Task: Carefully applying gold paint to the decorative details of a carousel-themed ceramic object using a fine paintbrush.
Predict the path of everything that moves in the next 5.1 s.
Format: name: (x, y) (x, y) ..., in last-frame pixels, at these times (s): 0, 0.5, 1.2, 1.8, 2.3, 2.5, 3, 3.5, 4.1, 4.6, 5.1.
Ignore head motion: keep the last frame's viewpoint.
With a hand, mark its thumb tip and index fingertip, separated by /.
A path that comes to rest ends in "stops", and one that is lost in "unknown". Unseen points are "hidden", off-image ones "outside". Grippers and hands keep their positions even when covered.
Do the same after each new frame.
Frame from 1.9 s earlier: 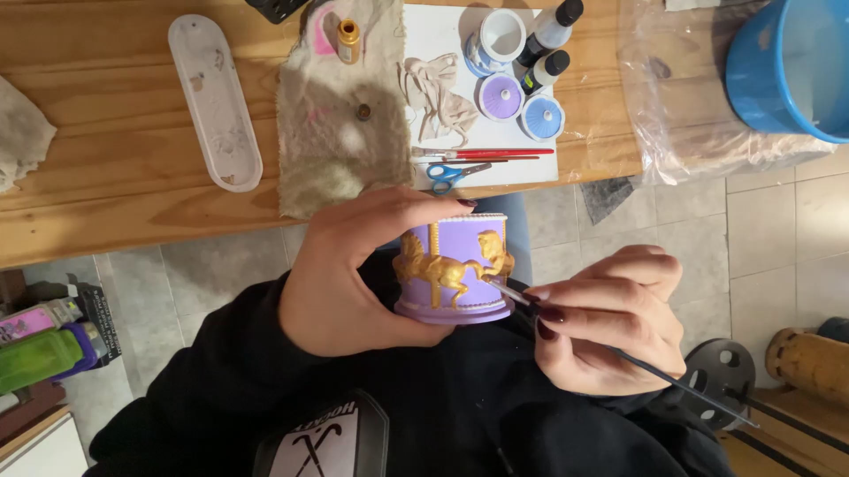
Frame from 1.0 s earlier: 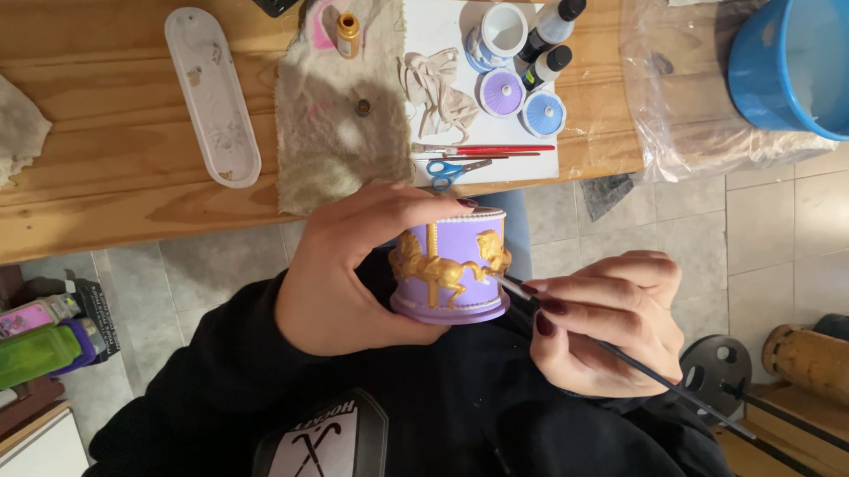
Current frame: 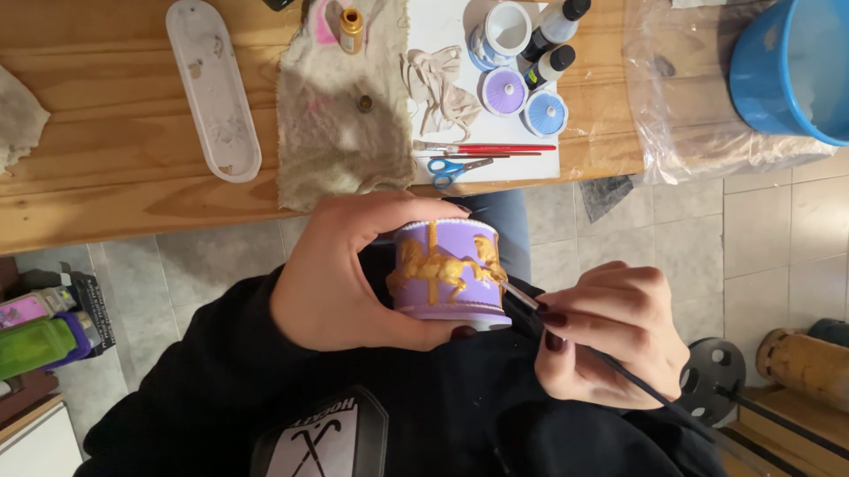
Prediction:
purple ceramic carousel pot with gold horses: (447, 272) (445, 273) (456, 283) (294, 211) (307, 207) (303, 199) (301, 201) (320, 177) (455, 243) (459, 267) (461, 268)
fine black-handled paintbrush: (624, 371) (620, 368) (645, 310) (459, 112) (400, 112) (399, 112) (396, 113) (466, 81) (620, 420) (610, 428) (609, 425)
left hand: (450, 331)/(459, 218) (450, 332)/(460, 220) (430, 340)/(487, 231) (294, 234)/(270, 176) (309, 228)/(290, 176) (307, 218)/(285, 168) (308, 221)/(287, 171) (340, 213)/(287, 142) (465, 287)/(425, 294) (469, 316)/(439, 331) (467, 317)/(440, 330)
right hand: (542, 314)/(563, 311) (542, 311)/(562, 307) (600, 298)/(607, 283) (438, 125)/(432, 118) (383, 122)/(381, 119) (381, 122)/(379, 117) (378, 122)/(377, 119) (443, 94)/(437, 77) (546, 369)/(610, 377) (529, 369)/(588, 383) (526, 368)/(586, 379)

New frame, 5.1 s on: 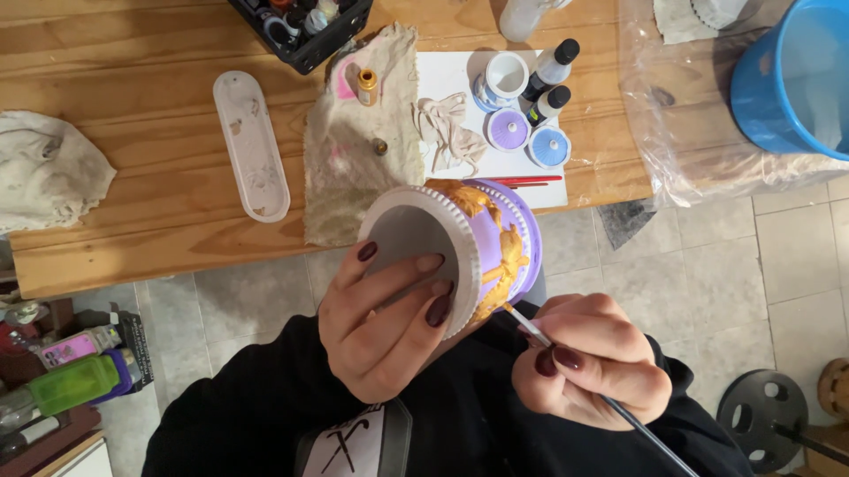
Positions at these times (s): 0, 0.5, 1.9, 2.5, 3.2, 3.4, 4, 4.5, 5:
fine black-handled paintbrush: (602, 395) (607, 391) (613, 391) (610, 389) (602, 387) (600, 388) (681, 350) (637, 286) (624, 267)
left hand: (466, 299)/(440, 304) (455, 303)/(441, 304) (457, 302)/(446, 304) (457, 299)/(447, 299) (454, 296)/(444, 297) (454, 298)/(443, 298) (483, 304)/(430, 225) (475, 296)/(435, 206) (479, 295)/(435, 200)
right hand: (527, 351)/(577, 352) (532, 344)/(579, 347) (536, 342)/(586, 345) (532, 344)/(577, 347) (525, 344)/(573, 349) (519, 348)/(567, 351) (635, 328)/(670, 321) (556, 279)/(570, 281) (550, 266)/(562, 267)

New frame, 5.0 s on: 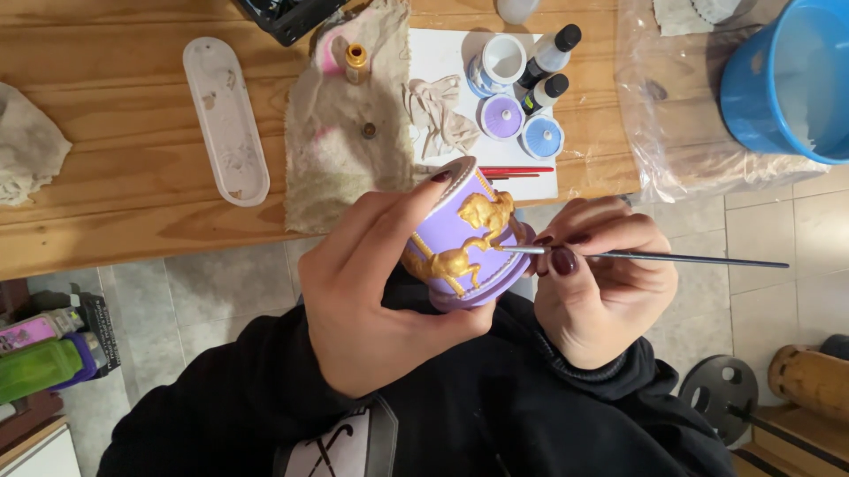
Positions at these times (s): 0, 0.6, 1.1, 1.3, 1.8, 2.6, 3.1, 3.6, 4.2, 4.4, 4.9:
purple ceramic carousel pot with gold horses: (464, 236) (462, 236) (465, 236) (463, 237) (465, 238) (467, 238) (467, 238) (463, 238) (461, 239) (454, 230) (440, 271)
fine black-handled paintbrush: (641, 256) (639, 254) (641, 254) (639, 254) (646, 251) (647, 252) (650, 253) (639, 262) (641, 263) (667, 313) (637, 181)
left hand: (487, 283)/(446, 176) (484, 283)/(444, 179) (487, 282)/(443, 181) (484, 284)/(444, 182) (484, 285)/(443, 182) (483, 286)/(443, 185) (480, 286)/(441, 186) (479, 287)/(437, 187) (481, 285)/(436, 186) (464, 276)/(439, 188) (454, 330)/(459, 220)
right hand: (562, 253)/(572, 254) (554, 249)/(569, 252) (558, 251)/(573, 254) (564, 253)/(575, 255) (574, 248)/(584, 250) (566, 247)/(577, 255) (575, 252)/(588, 255) (551, 257)/(570, 261) (555, 256)/(571, 259) (591, 277)/(617, 274) (551, 233)/(557, 222)

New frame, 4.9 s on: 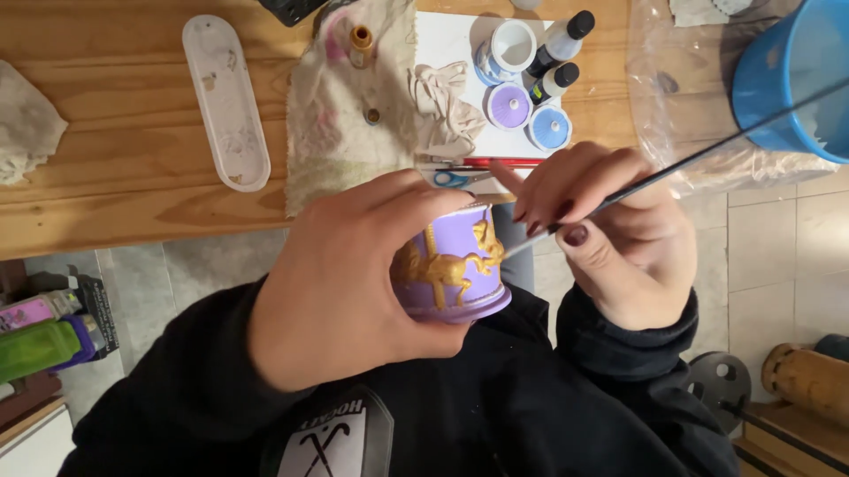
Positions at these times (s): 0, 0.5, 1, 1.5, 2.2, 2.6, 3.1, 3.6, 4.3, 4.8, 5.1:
purple ceramic carousel pot with gold horses: (451, 262) (449, 264) (448, 265) (447, 264) (447, 264) (448, 264) (446, 264) (445, 263) (441, 260) (459, 227) (474, 216)
fine black-handled paintbrush: (670, 171) (630, 136) (642, 147) (636, 145) (633, 147) (632, 146) (632, 147) (629, 149) (641, 152) (715, 234) (699, 344)
left hand: (463, 325)/(473, 209) (470, 321)/(474, 208) (465, 326)/(455, 226) (463, 325)/(456, 231) (464, 326)/(449, 231) (464, 328)/(449, 228) (465, 328)/(455, 228) (464, 325)/(454, 226) (454, 323)/(450, 219) (446, 289)/(461, 192) (462, 276)/(455, 197)
right hand: (572, 225)/(578, 214) (577, 205)/(558, 211) (546, 226)/(533, 240) (543, 225)/(529, 239) (538, 228)/(528, 242) (535, 226)/(527, 244) (534, 230)/(527, 244) (537, 230)/(526, 236) (539, 233)/(529, 246) (705, 269)/(702, 239) (651, 334)/(660, 305)

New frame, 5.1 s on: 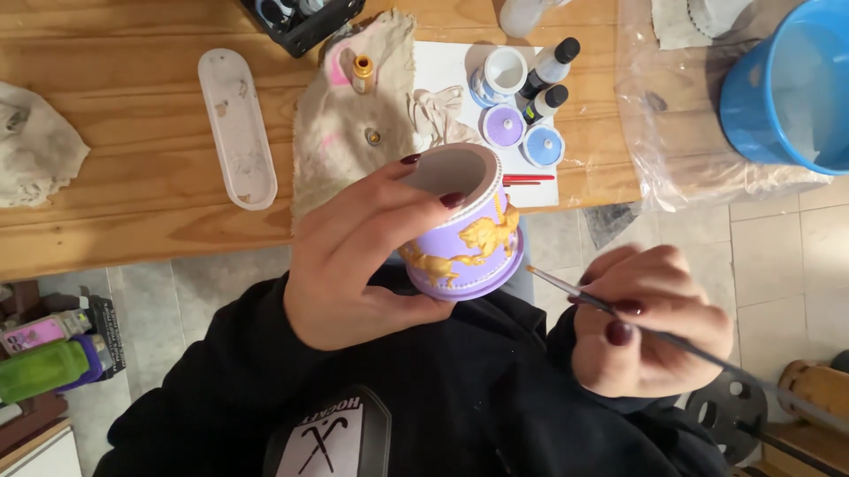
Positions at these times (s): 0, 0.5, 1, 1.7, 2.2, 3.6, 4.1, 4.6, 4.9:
purple ceramic carousel pot with gold horses: (460, 225) (464, 228) (462, 221) (463, 223) (470, 242) (477, 180) (384, 196) (311, 210) (320, 214)
fine black-handled paintbrush: (670, 338) (630, 365) (635, 368) (634, 349) (632, 370) (558, 242) (516, 198) (427, 157) (420, 170)
left hand: (454, 282)/(440, 207) (457, 295)/(447, 221) (463, 281)/(453, 228) (459, 294)/(441, 225) (461, 298)/(435, 212) (482, 234)/(464, 169) (333, 225)/(353, 192) (280, 239)/(296, 205) (308, 239)/(308, 207)
right hand: (625, 329)/(634, 303) (584, 330)/(594, 315) (580, 328)/(585, 315) (595, 316)/(600, 303) (586, 322)/(594, 310) (559, 229)/(518, 164) (496, 190)/(501, 132) (413, 168)/(408, 164) (405, 175)/(402, 171)

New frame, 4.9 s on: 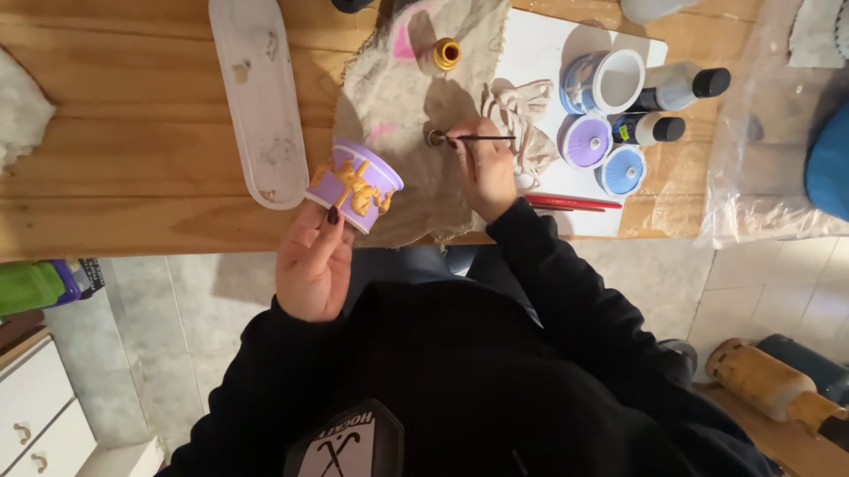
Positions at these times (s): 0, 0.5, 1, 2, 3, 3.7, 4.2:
purple ceramic carousel pot with gold horses: (354, 186) (359, 190) (389, 196) (603, 373) (617, 388) (618, 386) (613, 382)
fine black-handled paintbrush: (475, 138) (469, 145) (602, 146) outside outside outside outside
left hand: (338, 219)/(340, 172) (341, 221)/(352, 186) (380, 247)/(390, 208) (593, 465)/(602, 446) outside/(616, 474) stops
right hand: (455, 140)/(453, 135) (454, 147)/(451, 142) (560, 149)/(570, 137) outside outside outside outside

